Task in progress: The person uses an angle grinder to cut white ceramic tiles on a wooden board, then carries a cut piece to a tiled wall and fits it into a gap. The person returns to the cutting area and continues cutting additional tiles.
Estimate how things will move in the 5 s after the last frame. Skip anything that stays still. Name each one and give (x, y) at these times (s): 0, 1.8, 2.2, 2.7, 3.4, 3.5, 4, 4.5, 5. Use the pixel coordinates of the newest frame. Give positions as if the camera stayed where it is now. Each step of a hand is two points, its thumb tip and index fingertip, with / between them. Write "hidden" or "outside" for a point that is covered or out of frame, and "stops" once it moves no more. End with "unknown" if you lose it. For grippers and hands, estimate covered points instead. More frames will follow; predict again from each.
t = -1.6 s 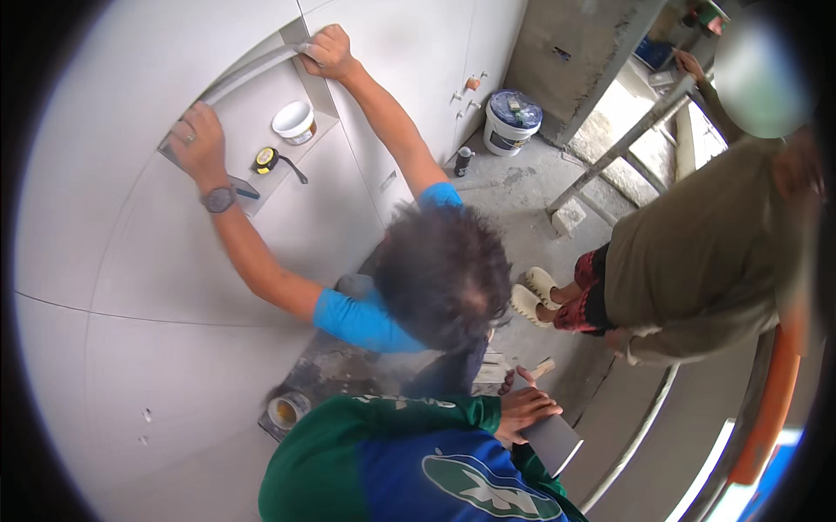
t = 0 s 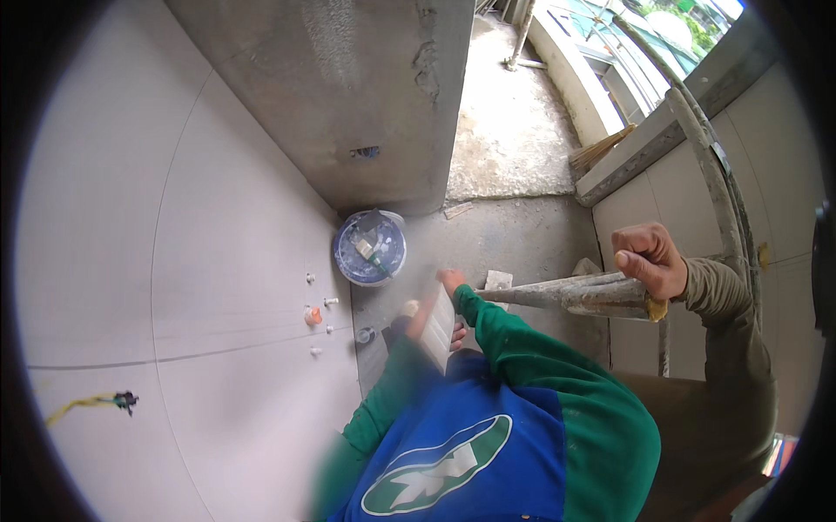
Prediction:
white rectangular ceramic tile strip: (438, 328) (489, 72) (482, 35) outside outside outside outside outside outside
left hand: (428, 296)/(453, 309) (502, 56)/(488, 58) (485, 24)/(479, 27) outside outside outside outside outside outside
right hand: (436, 267)/(435, 272) (491, 66)/(490, 69) (493, 33)/(492, 38) outside outside outside outside outside outside

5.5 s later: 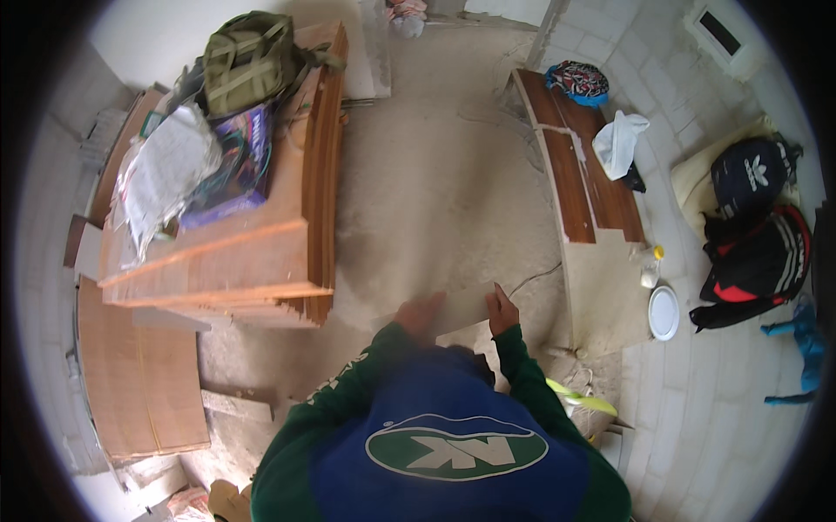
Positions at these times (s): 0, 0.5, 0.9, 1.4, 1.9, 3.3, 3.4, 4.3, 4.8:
white rectangular ceramic tile strip: (441, 313) (460, 149) (433, 54) (454, 20) outside (236, 26) (227, 30) (149, 90) (133, 130)
left hand: (431, 335)/(437, 291) (454, 163)/(456, 131) (436, 73)/(418, 55) (447, 25)/(448, 11) outside (241, 24)/(230, 29) (232, 27)/(221, 32) (155, 86)/(147, 96) (136, 124)/(131, 134)
right hand: (487, 295)/(492, 282) (499, 146)/(502, 144) (451, 42)/(450, 42) (473, 16)/(474, 19) outside (233, 22)/(237, 23) (225, 25)/(228, 27) (171, 88)/(174, 87) (147, 117)/(149, 117)

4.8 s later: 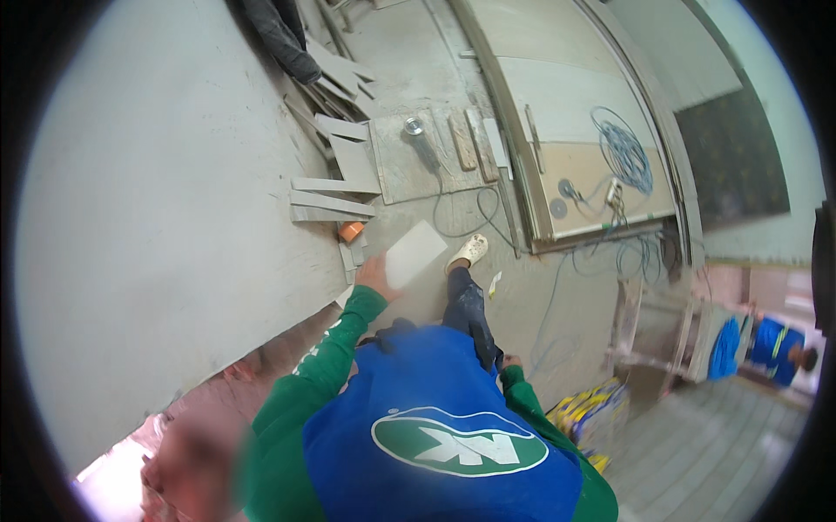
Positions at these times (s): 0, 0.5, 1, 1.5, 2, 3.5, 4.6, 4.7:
white rectangular ceramic tile strip: (396, 265) (419, 201) (402, 177) (401, 166) (417, 160) (425, 155) (414, 161) (414, 161)
teal angle grinder: (422, 146) (422, 146) (430, 141) (433, 142) (433, 142) (433, 142) (461, 149) (461, 148)
left hand: (402, 288)/(389, 248) (413, 225)/(399, 207) (411, 196)/(395, 185) (416, 185)/(392, 180) (425, 193)/(410, 174) (408, 149)/(422, 159) (419, 176)/(409, 158) (418, 176)/(408, 157)
right hand: (499, 355)/(501, 358) (498, 184)/(501, 184) (428, 155)/(440, 139) (414, 167)/(414, 160) (424, 169)/(423, 150) (445, 171)/(440, 166) (464, 165)/(468, 160) (464, 165)/(468, 160)

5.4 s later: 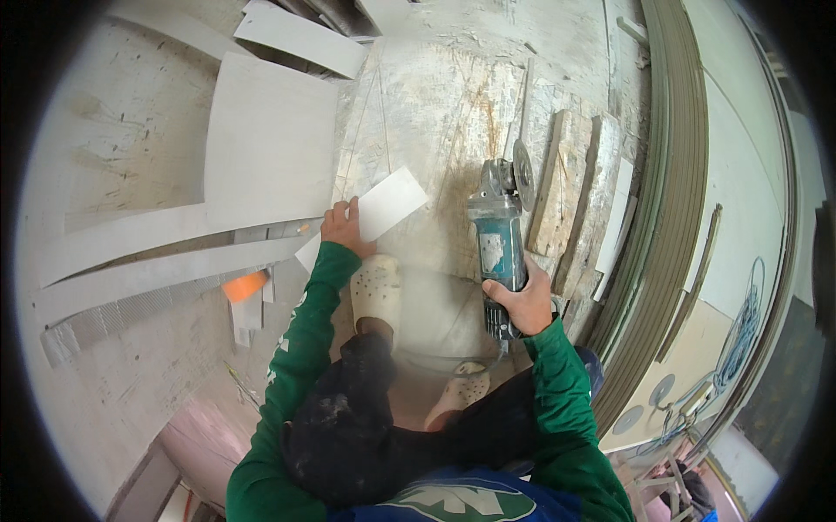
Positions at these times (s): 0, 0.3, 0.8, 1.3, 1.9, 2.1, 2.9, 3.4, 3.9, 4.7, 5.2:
white rectangular ceramic tile strip: (364, 219) (359, 220) (352, 231) stops
teal angle grinder: (499, 243) (492, 243) (457, 241) (436, 234) (409, 225) (405, 226) (411, 229) stops
left hand: (370, 241)/(353, 196) (366, 245)/(347, 201) (479, 251)/(479, 227) (461, 244)/(454, 229) (413, 224)/(396, 211) (410, 224)/(391, 212) (409, 218)/(389, 219) (408, 218)/(392, 214) (414, 216)/(402, 211) (410, 221)/(398, 218) (411, 220)/(401, 219)
right hand: (487, 283)/(502, 257) (483, 282)/(495, 258) (462, 289)/(479, 240) (446, 283)/(475, 252) (424, 282)/(448, 257) (423, 283)/(446, 256) (427, 283)/(450, 255) (422, 280)/(447, 253) (426, 279)/(450, 252) (426, 281)/(451, 258) (430, 284)/(452, 260)

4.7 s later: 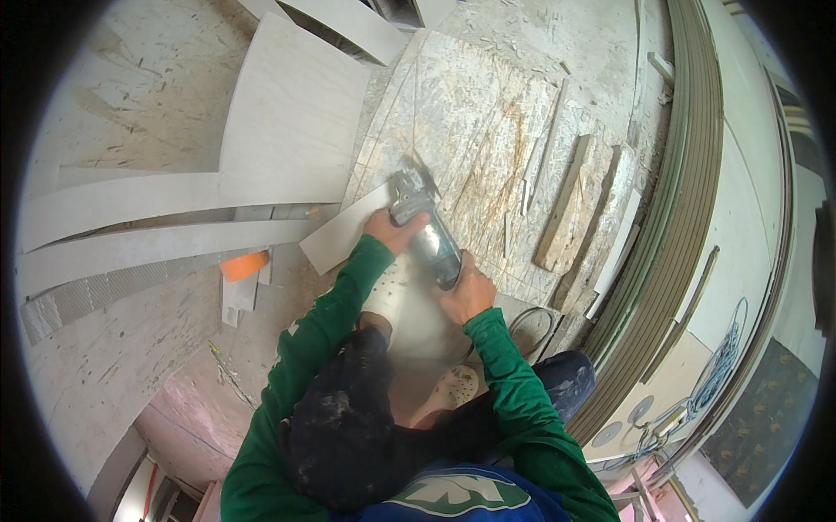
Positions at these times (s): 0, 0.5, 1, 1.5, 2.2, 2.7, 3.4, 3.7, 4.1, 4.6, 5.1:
right hand: (433, 282)/(460, 262) (437, 285)/(461, 264) (438, 287)/(462, 267) (439, 290)/(463, 267) (442, 295)/(466, 267) (443, 297)/(467, 268) (444, 293)/(466, 269) (441, 288)/(466, 266) (435, 282)/(460, 261) stops

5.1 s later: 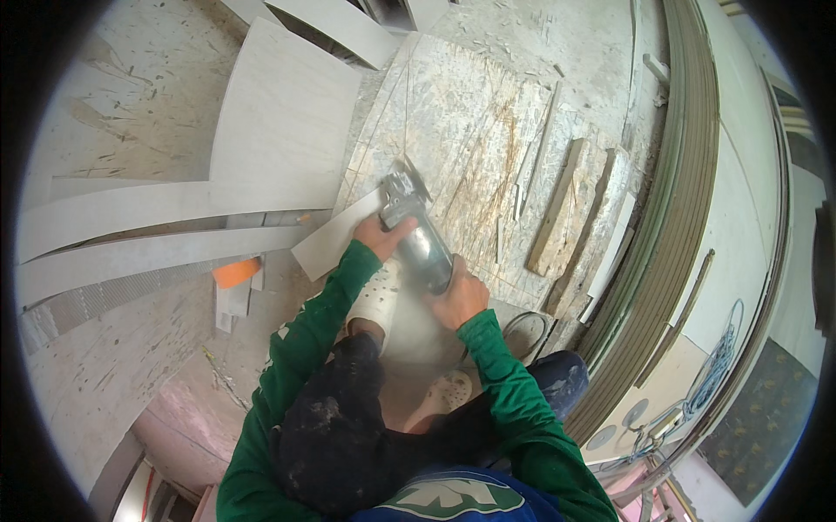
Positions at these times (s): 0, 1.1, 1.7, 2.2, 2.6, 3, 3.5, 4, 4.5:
left hand: (413, 222)/(402, 217) (419, 240)/(397, 232) (421, 243)/(388, 231) (421, 244)/(388, 235) (403, 226)/(397, 222) (401, 212)/(397, 212) (397, 211)/(392, 212) (402, 217)/(396, 217) (403, 221)/(398, 221)
right hand: (426, 288)/(450, 268) (432, 303)/(457, 277) (433, 304)/(458, 280) (433, 304)/(458, 281) (427, 290)/(450, 271) (423, 281)/(447, 261) (416, 280)/(445, 257) (424, 286)/(448, 262) (425, 290)/(449, 267)

